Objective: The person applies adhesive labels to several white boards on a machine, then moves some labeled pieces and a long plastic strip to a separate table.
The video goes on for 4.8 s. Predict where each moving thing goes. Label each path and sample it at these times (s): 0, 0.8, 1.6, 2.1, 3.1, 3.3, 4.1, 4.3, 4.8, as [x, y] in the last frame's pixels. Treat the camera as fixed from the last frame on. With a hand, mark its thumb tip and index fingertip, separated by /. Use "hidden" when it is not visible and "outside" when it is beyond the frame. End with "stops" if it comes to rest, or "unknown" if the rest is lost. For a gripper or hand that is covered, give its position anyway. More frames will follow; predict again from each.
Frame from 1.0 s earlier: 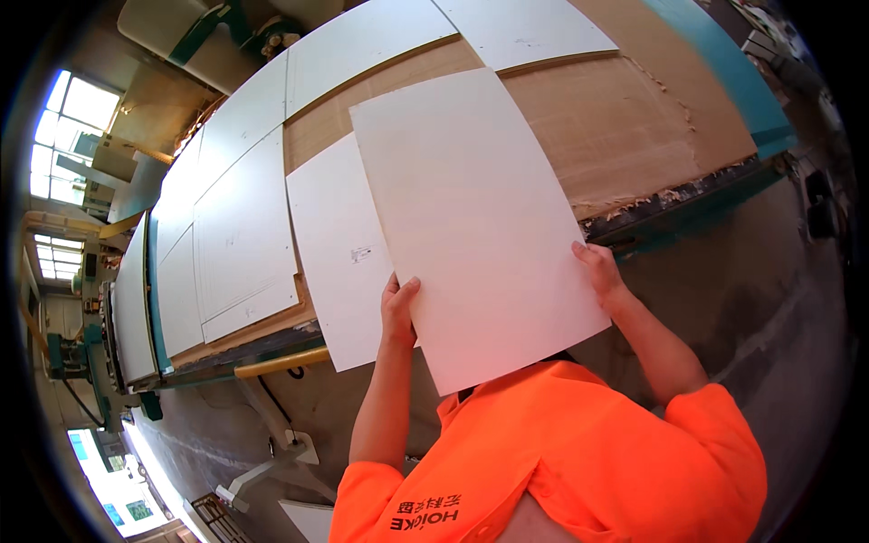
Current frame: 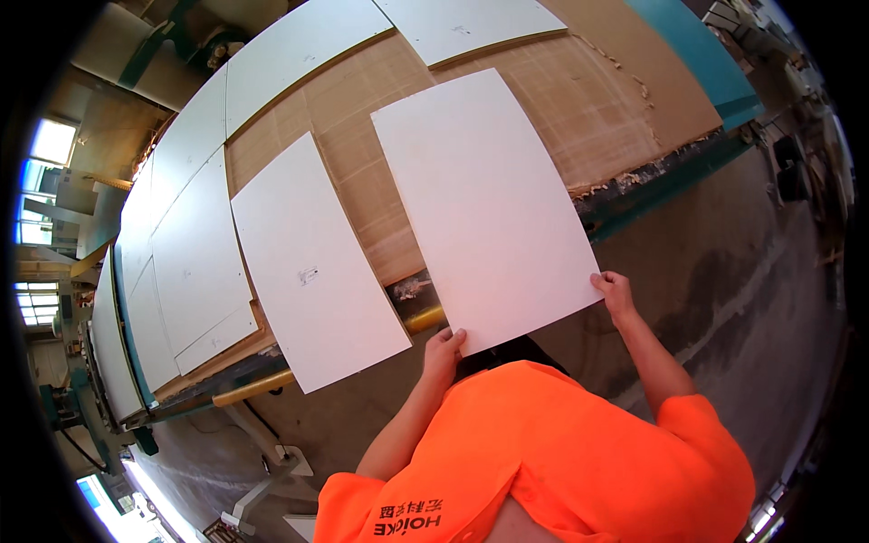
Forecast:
white rectangular board: [486, 204] [505, 186] [543, 167] [543, 167] hidden hidden hidden hidden hidden
white rectangular board with label: [312, 265] [317, 264] [364, 230] [439, 220] [481, 195] [491, 196] [634, 317] [688, 322] [777, 327]
left hand: [460, 331]/[467, 329] [336, 371]/[341, 363] [377, 363]/[365, 335] [385, 280]/[399, 291] [454, 305]/[447, 298] [476, 315]/[470, 307] [576, 292]/[579, 293] [659, 290]/[657, 287] [757, 224]/[758, 229]
right hand: [592, 278]/[592, 286] [496, 339]/[495, 328] [409, 357]/[411, 336] [507, 322]/[510, 295] [528, 283]/[516, 284] [549, 279]/[537, 280] [654, 402]/[644, 400] [677, 418]/[672, 411] [732, 443]/[733, 436]

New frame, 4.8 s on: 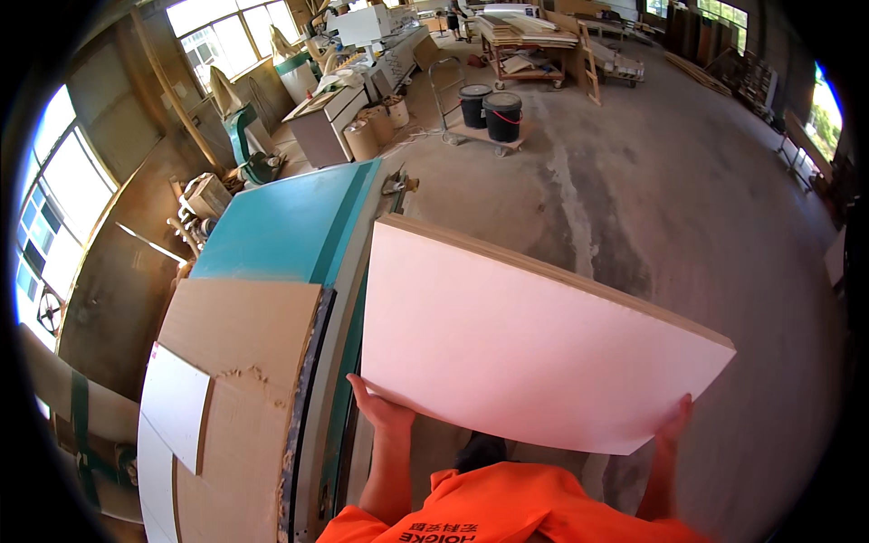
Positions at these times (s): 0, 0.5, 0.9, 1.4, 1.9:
white rectangular board with label: [530, 346] [552, 204] [519, 155] [492, 110] [493, 107]
left hand: [350, 378]/[378, 354] [419, 213]/[438, 204] [419, 153]/[435, 152] [420, 115]/[430, 116] [439, 103]/[446, 110]
right hand: [685, 398]/[680, 387] [692, 278]/[683, 276] [627, 198]/[621, 202] [567, 121]/[563, 129] [548, 115]/[546, 122]

